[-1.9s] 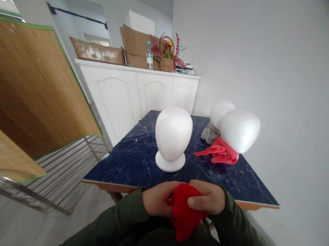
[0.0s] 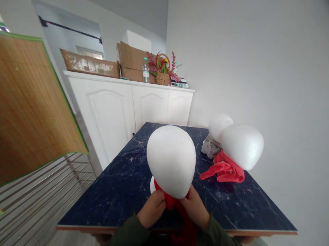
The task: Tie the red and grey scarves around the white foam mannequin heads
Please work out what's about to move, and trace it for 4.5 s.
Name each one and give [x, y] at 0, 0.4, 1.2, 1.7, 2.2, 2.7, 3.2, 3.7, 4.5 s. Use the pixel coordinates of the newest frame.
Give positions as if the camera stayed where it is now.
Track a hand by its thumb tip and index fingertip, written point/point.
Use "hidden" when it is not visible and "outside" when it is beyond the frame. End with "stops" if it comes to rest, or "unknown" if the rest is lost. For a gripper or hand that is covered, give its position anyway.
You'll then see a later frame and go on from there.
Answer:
white foam mannequin head: [171, 163] [171, 163] [171, 163] [171, 163] [168, 156] [248, 177] [272, 183] [275, 184] [275, 184]
red scarf: [174, 204] [176, 211] [164, 212] [163, 207] [160, 195] [214, 212] [247, 214] [250, 211] [250, 211]
left hand: [168, 203]/[175, 207] [171, 201]/[175, 196] unknown
right hand: [177, 193]/[178, 183] [178, 195]/[177, 185] [171, 203]/[165, 200] [180, 200]/[177, 198] [181, 184]/[177, 169] [232, 204]/[226, 193] [273, 225]/[267, 218] unknown

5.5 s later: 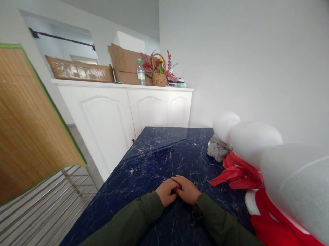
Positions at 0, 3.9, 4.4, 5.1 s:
red scarf: [278, 224] [239, 118] [156, 182] [154, 181]
left hand: [175, 195]/[181, 191] [160, 101]/[164, 103] unknown
right hand: [177, 190]/[171, 179] [257, 117]/[249, 117] [178, 213]/[171, 219] [173, 212]/[166, 212]

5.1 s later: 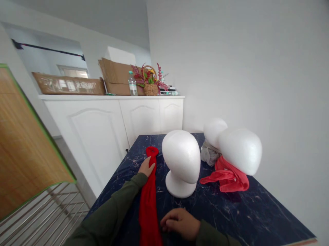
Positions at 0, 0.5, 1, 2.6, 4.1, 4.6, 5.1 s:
white foam mannequin head: [181, 161] [179, 160] [130, 140] [133, 145] stops
white foam mannequin head: [240, 152] [240, 152] [240, 152] [236, 154] [211, 165] [211, 165] [201, 162]
red scarf: [149, 195] [158, 190] stops
coral pink scarf: [228, 177] [228, 177] [228, 177] [218, 173] [176, 184] [165, 206] [165, 206]
right hand: [169, 224]/[162, 225] [189, 190]/[185, 174] [183, 200]/[177, 182] [236, 174]/[230, 170] outside/[197, 233] [220, 197]/[219, 197] [208, 193]/[202, 176]

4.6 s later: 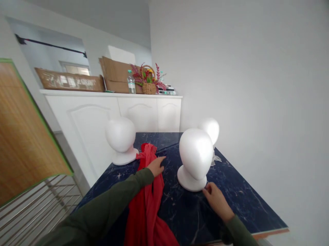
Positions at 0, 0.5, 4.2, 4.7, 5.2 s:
white foam mannequin head: [195, 158] [187, 155] [101, 154] stops
grey scarf: [215, 159] [215, 159] [207, 193] [212, 156] [158, 196]
left hand: [163, 166]/[166, 157] [185, 165]/[184, 154] [171, 133]/[170, 135] [153, 104]/[153, 106] [161, 153]/[158, 140]
right hand: [204, 188]/[203, 188] [193, 184]/[189, 169] [217, 143]/[216, 146] [263, 184]/[248, 158] [179, 220]/[176, 221]

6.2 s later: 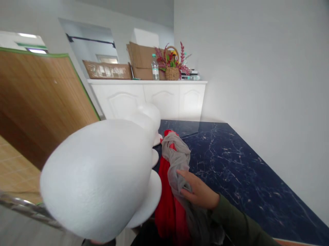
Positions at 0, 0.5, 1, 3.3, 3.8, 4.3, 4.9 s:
white foam mannequin head: [139, 169] [93, 180] [92, 180] [92, 180] [143, 156] [187, 135] [224, 139]
right hand: [185, 191]/[178, 171] [189, 203]/[188, 186] [202, 174]/[202, 174] [204, 170]/[203, 170] [204, 171]/[203, 170] [207, 183]/[214, 155] [221, 165]/[226, 157]

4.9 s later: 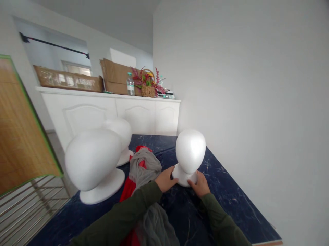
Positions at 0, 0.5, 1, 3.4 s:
grey scarf: [147, 176] [147, 182] [156, 191] [189, 185]
left hand: [175, 180]/[176, 168] [139, 175]/[144, 170] [141, 166]/[147, 163] [185, 189]/[194, 187]
right hand: [190, 181]/[195, 172] [142, 212]/[148, 189] [163, 181]/[160, 178] [193, 175]/[190, 177]

